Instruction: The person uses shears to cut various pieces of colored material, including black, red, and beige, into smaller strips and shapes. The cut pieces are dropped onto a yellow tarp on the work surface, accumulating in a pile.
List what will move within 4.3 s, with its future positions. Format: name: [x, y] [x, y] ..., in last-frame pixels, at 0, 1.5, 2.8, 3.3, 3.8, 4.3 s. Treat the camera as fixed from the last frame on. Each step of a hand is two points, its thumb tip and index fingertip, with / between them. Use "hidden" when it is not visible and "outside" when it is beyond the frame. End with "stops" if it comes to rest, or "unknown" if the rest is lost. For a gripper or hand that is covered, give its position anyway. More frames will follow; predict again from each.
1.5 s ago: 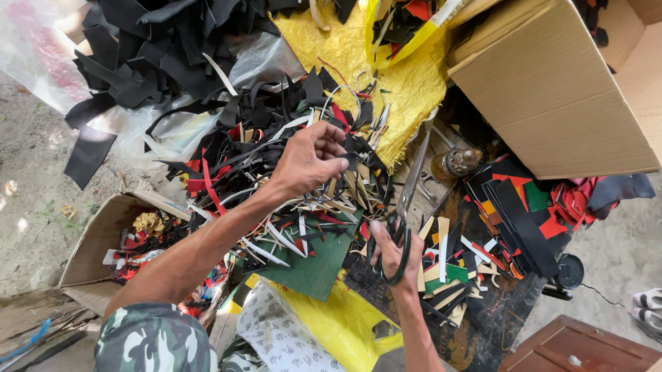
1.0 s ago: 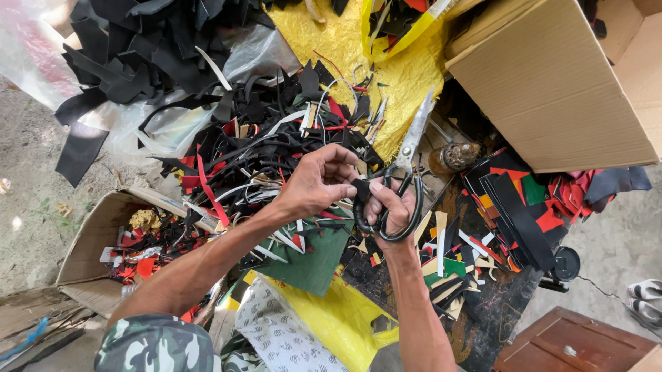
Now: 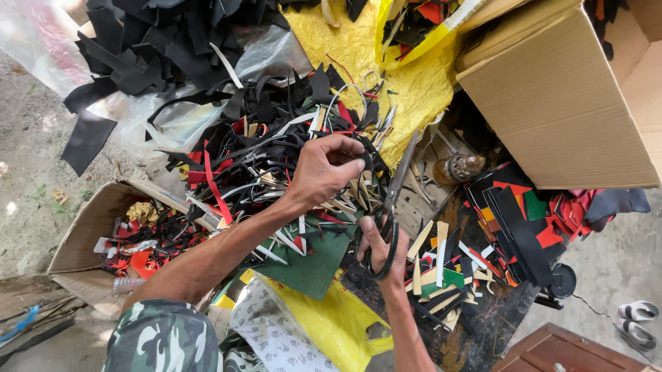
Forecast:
large black-handled shears: [390, 207] [368, 222] [446, 228] [413, 222] [397, 176] [402, 177]
small black scrap: [365, 162] [376, 172] hidden hidden hidden hidden
small black scrap: hidden hidden hidden [371, 106] [356, 173] [370, 178]
left hand: [361, 165]/[361, 152] [371, 168]/[366, 164] [368, 97]/[376, 109] [363, 94]/[362, 103] [351, 173]/[350, 175] [363, 186]/[367, 176]
right hand: [364, 220]/[360, 225] [351, 237]/[348, 255] [414, 239]/[407, 252] [387, 237]/[390, 251] [370, 190]/[367, 192] [369, 191]/[367, 193]

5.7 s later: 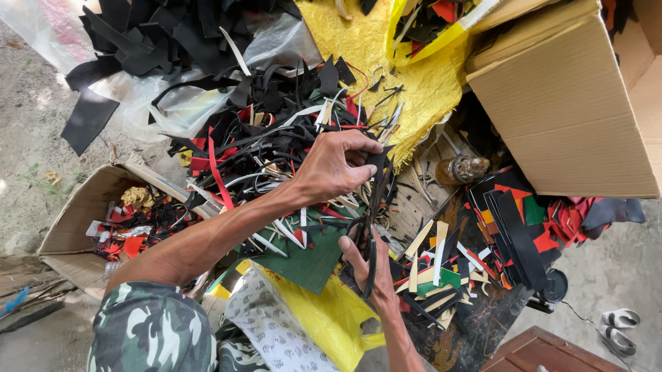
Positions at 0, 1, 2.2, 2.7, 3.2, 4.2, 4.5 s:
large black-handled shears: [370, 222] [370, 222] [399, 215] [447, 255] [431, 246] [379, 220] [377, 223]
small black scrap: [379, 161] [377, 164] [367, 169] [422, 272] hidden hidden hidden
left hand: [373, 169]/[380, 149] [374, 173]/[381, 154] [364, 171]/[367, 151] [351, 140]/[354, 135] [348, 138]/[348, 140] [368, 167]/[372, 168] [349, 125]/[367, 144]
right hand: [343, 240]/[352, 244] [355, 241]/[353, 256] [371, 222]/[369, 228] [428, 276]/[437, 280] [412, 263]/[421, 270] [360, 238]/[360, 248] [360, 240]/[361, 251]

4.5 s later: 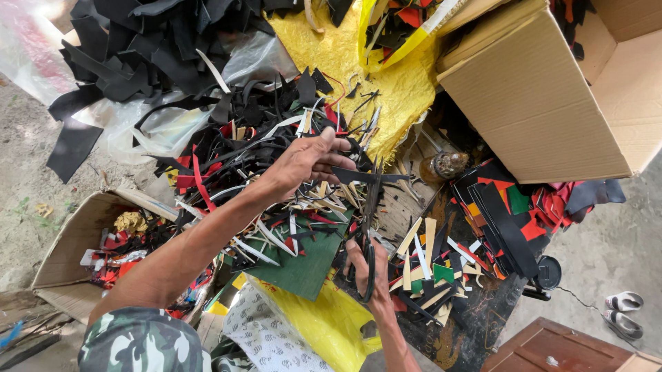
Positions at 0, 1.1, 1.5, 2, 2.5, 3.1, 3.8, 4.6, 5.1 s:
large black-handled shears: [367, 225] [368, 222] [366, 220] [362, 213] [360, 214] [359, 215] [361, 217] stops
long black strip: [370, 177] [375, 170] [355, 128] [362, 127] [363, 135] [366, 138] [367, 140] [368, 140] [371, 144]
left hand: [329, 131]/[349, 149] [348, 171]/[356, 161] [350, 152]/[357, 124] [357, 150]/[364, 124] [358, 157]/[365, 127] [359, 162]/[364, 122] [360, 162]/[366, 127] [355, 163]/[367, 127] [361, 167]/[371, 131]
right hand: [351, 244]/[354, 255] [346, 243]/[350, 247] [341, 242]/[345, 242] [335, 237]/[343, 239] [332, 238]/[340, 241] [330, 236]/[342, 237] [344, 234]/[346, 242] [335, 245]/[344, 240] [348, 240]/[350, 242]

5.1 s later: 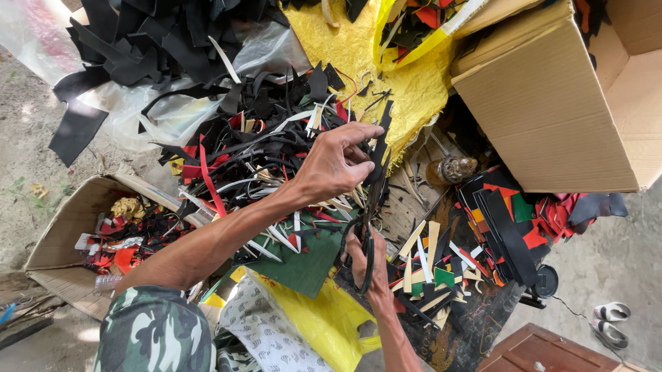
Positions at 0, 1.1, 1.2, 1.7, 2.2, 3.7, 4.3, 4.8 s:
long black strip: [381, 144] [383, 148] [383, 148] [379, 151] [383, 169] [378, 173] [375, 184] [372, 188]
left hand: [369, 166]/[381, 130] [373, 168]/[383, 133] [374, 168]/[384, 134] [370, 170]/[378, 150] [371, 186]/[384, 163] [378, 157]/[378, 163] [377, 169]/[371, 175] [375, 166]/[372, 175]

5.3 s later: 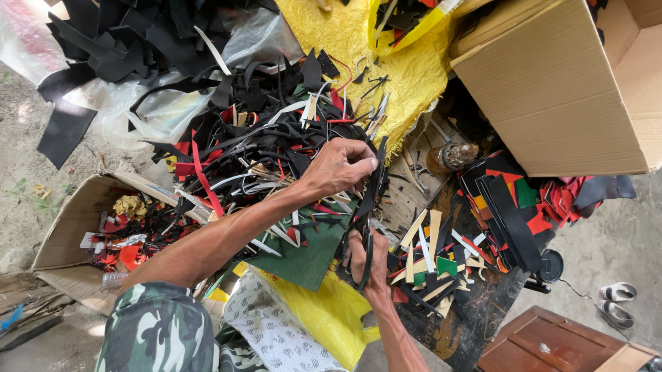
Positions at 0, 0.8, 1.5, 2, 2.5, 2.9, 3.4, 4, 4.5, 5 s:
large black-handled shears: [367, 216] [367, 217] [406, 194] [484, 270] [436, 246] [406, 219] [400, 216] [377, 211] [368, 210] [367, 204]
long black strip: [371, 183] [369, 193] [365, 197] hidden hidden hidden hidden hidden hidden hidden
large angular black piece: hidden hidden hidden hidden hidden hidden hidden hidden [301, 112] [323, 107]
left hand: [374, 162]/[371, 170] [375, 168]/[369, 176] [374, 164]/[369, 175] [339, 120]/[340, 117] [355, 124]/[366, 127] [347, 105]/[351, 114] [285, 119]/[285, 123] [290, 170]/[305, 165] [295, 113]/[293, 110] [299, 89]/[301, 83]
right hand: [354, 233]/[352, 245] [350, 230]/[350, 237] [381, 211]/[369, 216] [459, 287]/[469, 293] [415, 261]/[417, 264] [386, 238]/[386, 244] [381, 231]/[382, 238] [360, 227]/[364, 233] [348, 229]/[354, 233] [340, 228]/[344, 229]

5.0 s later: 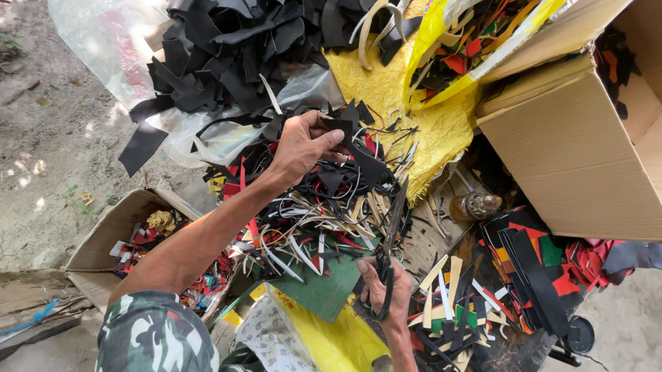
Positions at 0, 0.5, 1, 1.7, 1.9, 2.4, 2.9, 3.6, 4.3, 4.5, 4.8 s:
large black-handled shears: [389, 243] [383, 243] [378, 246] [384, 240] [382, 240] [378, 242] [442, 218] [402, 255] [390, 225] stops
large angular black piece: [358, 150] [356, 157] [387, 157] [399, 190] [394, 191] [386, 183] [412, 224] [387, 181] [406, 198] stops
left hand: [339, 133]/[341, 128] [351, 169]/[359, 155] [361, 169]/[364, 152] [367, 194]/[369, 178] [373, 189]/[373, 184] [365, 173]/[367, 170] [385, 233]/[384, 228] [381, 162]/[383, 150] [395, 181]/[393, 158] stops
right hand: [361, 263]/[364, 265] [360, 268]/[358, 263] [355, 271]/[357, 266] [367, 252]/[365, 261] [365, 252]/[366, 262] [356, 261]/[363, 267] [399, 229]/[399, 231] [375, 286]/[370, 273] [359, 246]/[368, 243] [361, 244]/[370, 245] [368, 243]/[371, 247]

